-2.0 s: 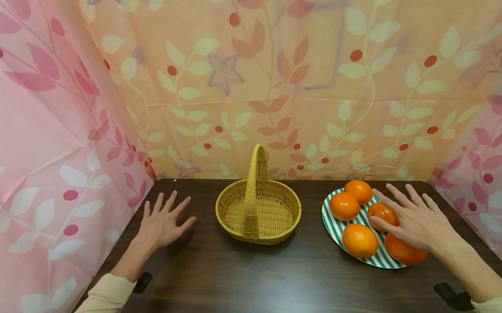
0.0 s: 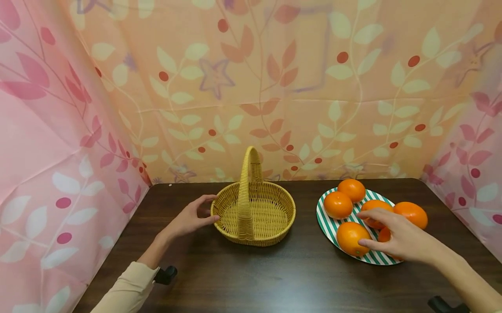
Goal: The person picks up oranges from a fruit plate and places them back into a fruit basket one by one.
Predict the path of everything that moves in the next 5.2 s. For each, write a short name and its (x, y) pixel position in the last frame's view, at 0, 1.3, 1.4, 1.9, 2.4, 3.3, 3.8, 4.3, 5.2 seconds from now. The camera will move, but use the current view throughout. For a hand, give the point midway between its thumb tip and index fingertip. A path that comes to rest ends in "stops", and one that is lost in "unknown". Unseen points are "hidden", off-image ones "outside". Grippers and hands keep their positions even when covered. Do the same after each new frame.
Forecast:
orange: (354, 239) (354, 239) (355, 239) (357, 237) (358, 232) (340, 216) (316, 204) (290, 202) (263, 218)
right hand: (359, 233) (353, 241) (354, 241) (357, 239) (359, 235) (343, 217) (320, 204) (294, 203) (272, 212)

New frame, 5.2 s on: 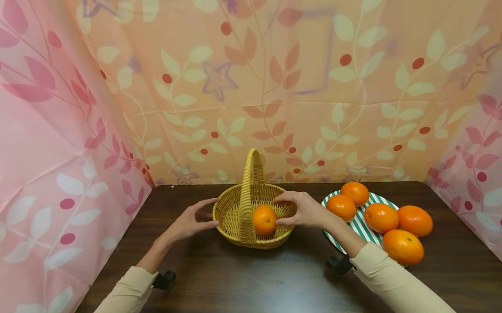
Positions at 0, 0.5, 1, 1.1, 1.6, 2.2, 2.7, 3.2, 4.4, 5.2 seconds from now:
orange: (264, 220) (247, 203) stops
orange: (403, 247) (403, 247) (403, 247) (403, 247) (403, 247) (403, 247) (403, 247) (403, 247) (403, 246) (397, 222)
right hand: (274, 215) (294, 212) (321, 208) (328, 207) (354, 208) (388, 218) (408, 230) (413, 239) (411, 249) (404, 225)

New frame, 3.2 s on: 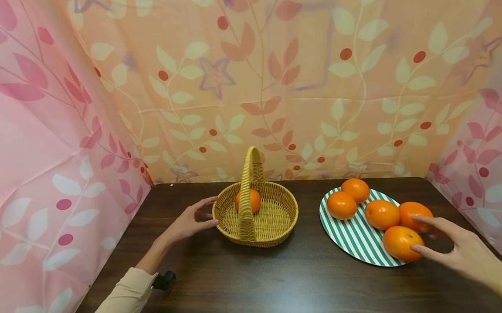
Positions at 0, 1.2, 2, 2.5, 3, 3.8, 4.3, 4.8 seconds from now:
orange: (403, 243) (405, 244) (398, 220) (366, 206) (336, 203) (293, 200) (280, 209) (277, 214)
right hand: (415, 236) (412, 246) (405, 222) (371, 209) (340, 205) (296, 201) (281, 211) (278, 214)

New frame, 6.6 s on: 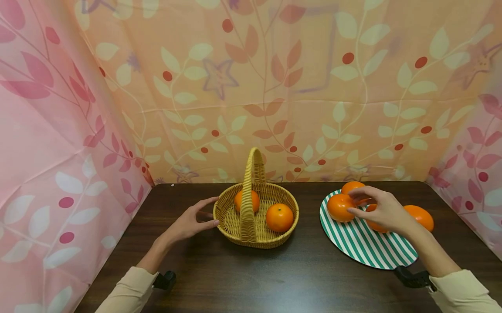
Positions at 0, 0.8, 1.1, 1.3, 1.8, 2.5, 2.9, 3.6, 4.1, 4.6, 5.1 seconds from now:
orange: (342, 208) (342, 208) (342, 208) (342, 208) (342, 208) (338, 206) (332, 200) (312, 192) (299, 191) (290, 191) (287, 190)
right hand: (350, 204) (347, 204) (342, 207) (341, 208) (342, 208) (340, 206) (335, 200) (315, 192) (303, 191) (295, 189) (291, 189)

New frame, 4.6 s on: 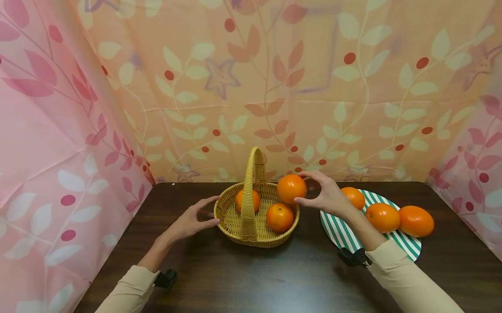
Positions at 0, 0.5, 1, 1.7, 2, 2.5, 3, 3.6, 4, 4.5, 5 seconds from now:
orange: (292, 190) (289, 189) (287, 189) (285, 187) (258, 199) stops
right hand: (296, 189) (292, 189) (288, 189) (290, 188) (301, 190) (319, 196) (354, 193) (393, 198) (415, 201) (421, 208) (419, 218)

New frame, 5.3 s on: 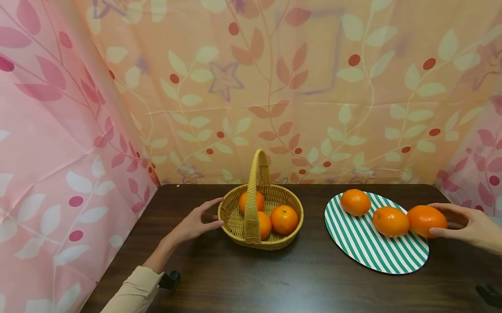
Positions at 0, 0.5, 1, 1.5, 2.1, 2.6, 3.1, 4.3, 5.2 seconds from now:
orange: (427, 222) (433, 209) (408, 192) (379, 187) (354, 190) (337, 189) (314, 187) (281, 191) (266, 200)
right hand: (431, 219) (438, 204) (416, 190) (385, 186) (359, 188) (342, 187) (318, 185) (282, 190) (323, 188)

